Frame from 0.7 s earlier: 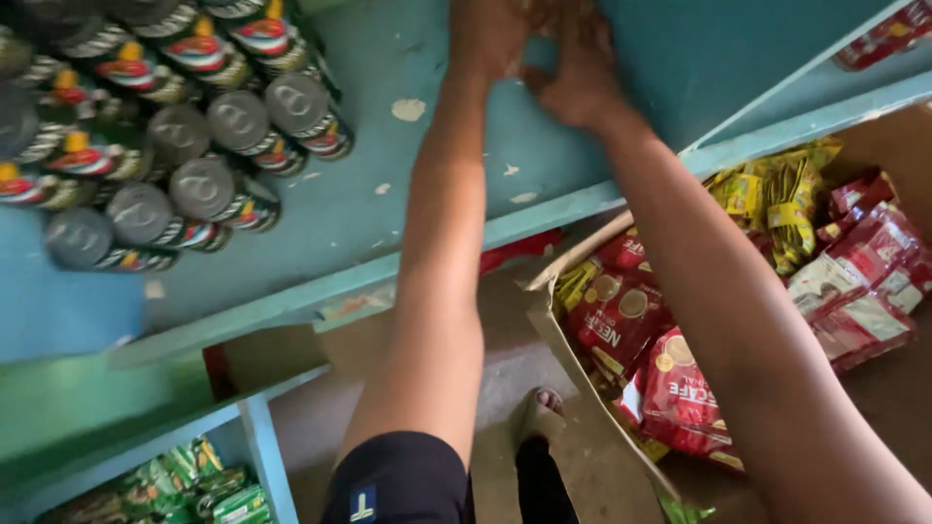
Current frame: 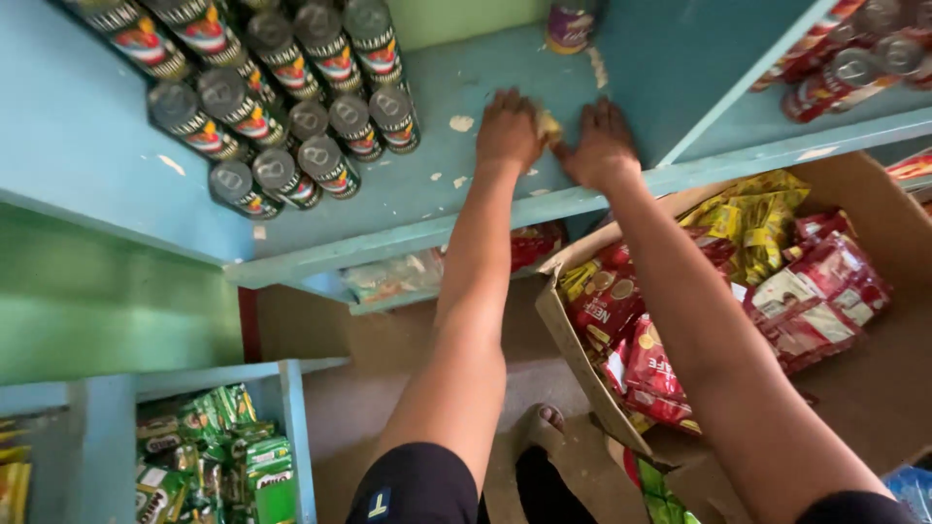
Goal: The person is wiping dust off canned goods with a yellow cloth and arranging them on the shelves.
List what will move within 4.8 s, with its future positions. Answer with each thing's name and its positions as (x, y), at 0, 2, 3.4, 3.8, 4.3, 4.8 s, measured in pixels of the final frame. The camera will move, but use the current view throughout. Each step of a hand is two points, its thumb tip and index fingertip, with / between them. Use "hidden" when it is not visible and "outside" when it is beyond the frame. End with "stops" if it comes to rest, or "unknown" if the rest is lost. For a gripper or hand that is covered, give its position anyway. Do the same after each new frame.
yellow cloth: (548, 127) (504, 192) (459, 257) (542, 413) (653, 481) (615, 490)
left hand: (545, 129)/(524, 103) (501, 203)/(490, 179) (453, 270)/(456, 243) (541, 413)/(545, 401) (650, 492)/(670, 464) (603, 495)/(624, 472)
right hand: (558, 147)/(598, 106) (451, 437)/(454, 446) outside outside outside outside

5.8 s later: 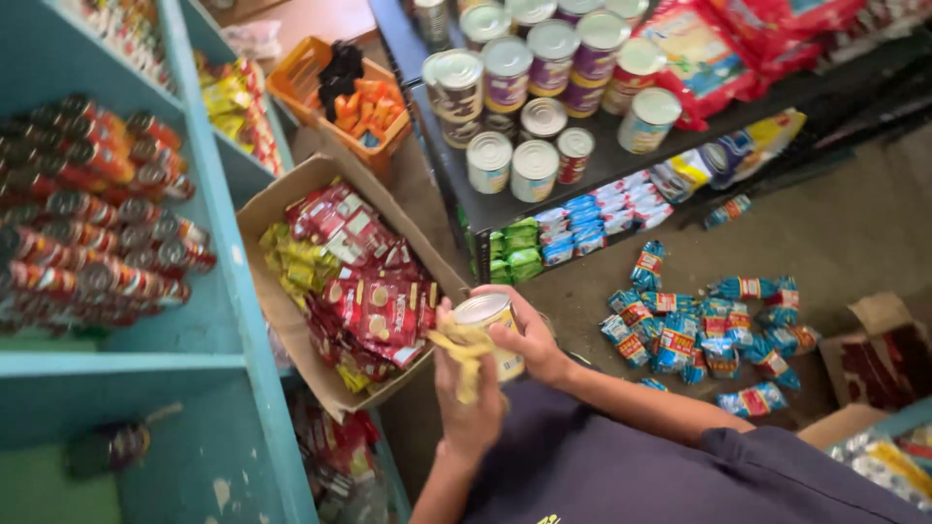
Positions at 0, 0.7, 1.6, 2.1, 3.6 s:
yellow cloth: (466, 354) (517, 321) (389, 401) (409, 443) (437, 475)
tin can with cream and brown label: (491, 330) (518, 287) (375, 370) (438, 401) (425, 432)
left hand: (490, 354)/(456, 310) (545, 337)/(503, 279) (415, 380)/(347, 389) (418, 427)/(393, 421) (448, 405)/(410, 459)
right hand: (491, 334)/(475, 293) (529, 286)/(518, 256) (392, 386)/(361, 339) (471, 402)/(396, 391) (435, 404)/(401, 432)

